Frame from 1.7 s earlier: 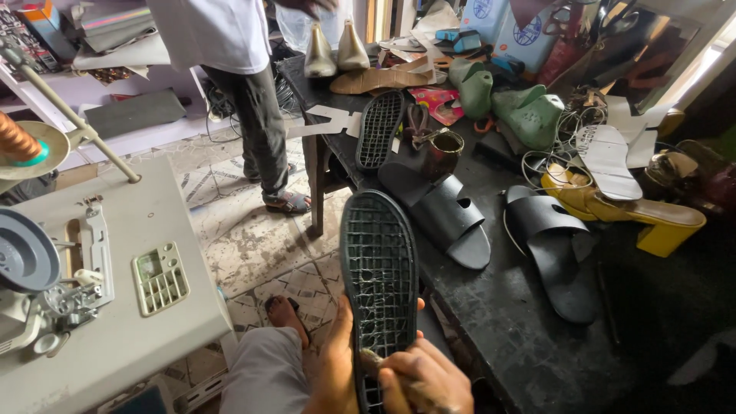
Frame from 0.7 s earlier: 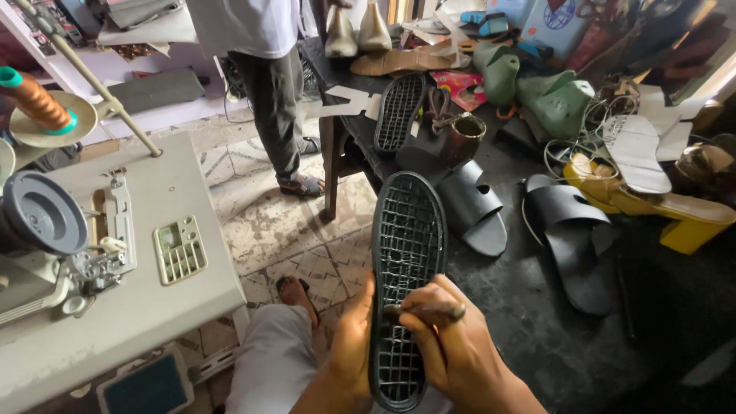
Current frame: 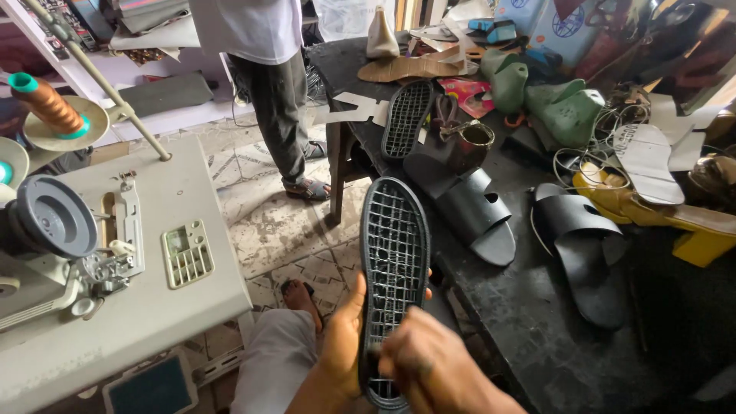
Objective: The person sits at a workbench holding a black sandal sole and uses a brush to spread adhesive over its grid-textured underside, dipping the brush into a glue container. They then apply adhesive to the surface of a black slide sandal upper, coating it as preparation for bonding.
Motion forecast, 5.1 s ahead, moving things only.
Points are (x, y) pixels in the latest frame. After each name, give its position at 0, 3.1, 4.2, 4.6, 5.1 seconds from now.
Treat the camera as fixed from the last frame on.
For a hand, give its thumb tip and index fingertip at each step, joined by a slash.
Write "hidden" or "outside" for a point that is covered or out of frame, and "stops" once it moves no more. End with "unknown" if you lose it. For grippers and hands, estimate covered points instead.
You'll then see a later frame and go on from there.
black grid-textured sandal sole: (393, 290) hidden (394, 271) (393, 275) (409, 283)
wooden-handled glue brush: (403, 360) (515, 107) (449, 289) (399, 365) (409, 338)
right hand: (392, 346)/(401, 344) (519, 86)/(527, 102) (446, 276)/(445, 278) (387, 360)/(402, 368) (397, 346)/(411, 343)

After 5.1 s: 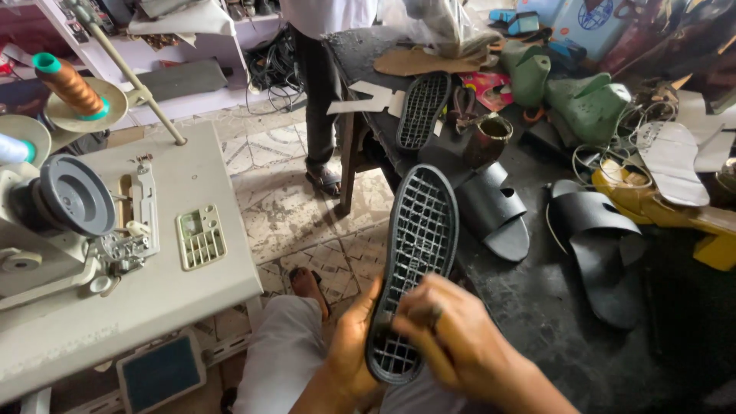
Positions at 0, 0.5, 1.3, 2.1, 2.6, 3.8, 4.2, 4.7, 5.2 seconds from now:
black grid-textured sandal sole: (414, 270) (409, 270) (404, 275) (407, 266) (413, 255) (410, 264) (403, 259) stops
wooden-handled glue brush: (412, 321) (400, 352) (401, 376) (420, 352) (432, 340) (425, 374) (459, 288) (643, 44) (512, 97)
left hand: (371, 279)/(407, 284) (373, 275)/(416, 283) (373, 271)/(424, 280) (371, 264)/(423, 269) (370, 262)/(426, 259) (373, 264)/(426, 267) (366, 259)/(417, 258) (365, 260)/(410, 250) (361, 262)/(388, 241)
right hand: (399, 328)/(413, 326) (397, 355)/(407, 352) (394, 382)/(398, 373) (412, 367)/(423, 365) (420, 334)/(430, 334) (414, 387)/(411, 377) (460, 295)/(452, 288) (668, 36)/(647, 43) (502, 97)/(514, 98)

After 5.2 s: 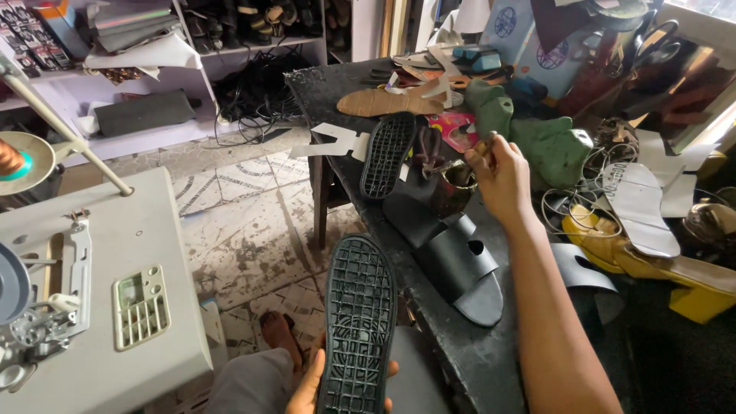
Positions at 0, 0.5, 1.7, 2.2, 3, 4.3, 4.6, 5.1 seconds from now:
black grid-textured sandal sole: (358, 339) (359, 333) (361, 334) (354, 344) (367, 370) (386, 386) (387, 379) (374, 377)
wooden-handled glue brush: (478, 153) (481, 150) outside (547, 203) outside outside outside outside
left hand: (315, 348)/(348, 316) (318, 344)/(363, 325) (321, 345)/(365, 321) (304, 349)/(372, 333) (299, 391)/(379, 379) (332, 390)/(380, 380) (330, 393)/(379, 371) (325, 402)/(353, 356)
right hand: (468, 153)/(480, 154) (471, 150)/(483, 151) outside (610, 184)/(581, 193) outside outside outside outside

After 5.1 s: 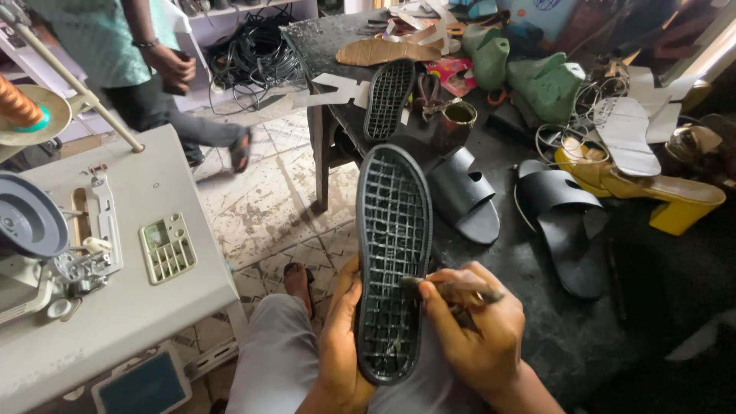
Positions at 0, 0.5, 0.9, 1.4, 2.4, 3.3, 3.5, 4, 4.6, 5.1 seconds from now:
black grid-textured sandal sole: (392, 262) (373, 264) (346, 265) (336, 263) (364, 275) (347, 268) (363, 270) (353, 272) (358, 272) (371, 279)
wooden-handled glue brush: (451, 289) (446, 308) (434, 334) (419, 334) (411, 286) (444, 329) (441, 292) (420, 358) (445, 337) (446, 310)
left hand: (354, 282)/(373, 250) (333, 282)/(376, 257) (310, 281)/(368, 251) (297, 287)/(354, 245) (339, 297)/(389, 282) (322, 288)/(364, 253) (329, 289)/(380, 259) (313, 277)/(373, 252) (320, 282)/(381, 256) (334, 284)/(397, 265)
right hand: (423, 291)/(435, 289) (422, 315)/(435, 310) (411, 329)/(423, 327) (402, 326)/(415, 326) (401, 278)/(407, 274) (428, 310)/(435, 316) (423, 283)/(432, 290) (412, 345)/(422, 340) (421, 323)/(433, 327) (426, 295)/(434, 302)

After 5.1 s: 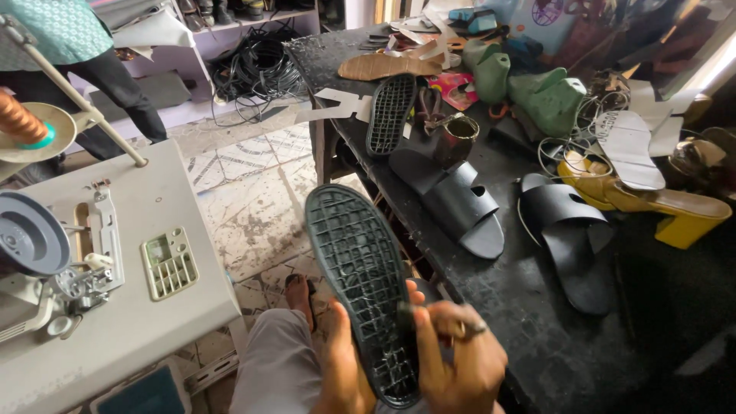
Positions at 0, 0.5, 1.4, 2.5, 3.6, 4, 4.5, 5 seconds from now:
black grid-textured sandal sole: (366, 292) (371, 296) (360, 288) (367, 302) (394, 313) (399, 311) (387, 295) (376, 298)
wooden-handled glue brush: (442, 323) (440, 308) (434, 373) (435, 335) (410, 337) (433, 305) (438, 312) (423, 357)
left hand: (328, 298)/(392, 277) (336, 300)/(393, 287) (319, 286)/(384, 269) (335, 293)/(387, 278) (351, 300)/(394, 303) (361, 305)/(418, 313) (347, 294)/(399, 293) (338, 292)/(393, 284)
right hand: (421, 308)/(429, 316) (417, 288)/(429, 301) (420, 362)/(429, 351) (399, 337)/(406, 337) (385, 345)/(396, 338) (402, 311)/(414, 309) (406, 320)/(423, 330) (411, 329)/(416, 332)

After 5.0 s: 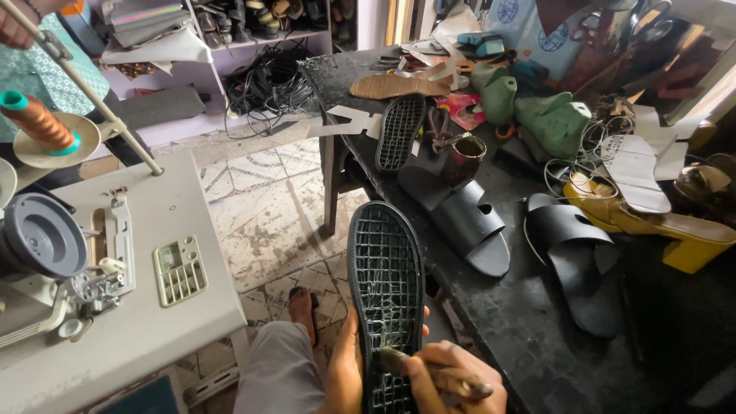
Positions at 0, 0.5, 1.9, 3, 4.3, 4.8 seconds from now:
black grid-textured sandal sole: (388, 313) (370, 308) (358, 324) hidden hidden hidden
wooden-handled glue brush: (434, 375) (442, 399) (472, 122) (470, 126) (481, 123) outside
left hand: (350, 304)/(405, 299) (332, 297)/(387, 283) (308, 288)/(311, 293) unknown
right hand: (422, 346)/(427, 349) (440, 358)/(445, 362) (463, 124)/(477, 128) (460, 134)/(478, 132) (496, 108)/(500, 114) (625, 11)/(612, 2)

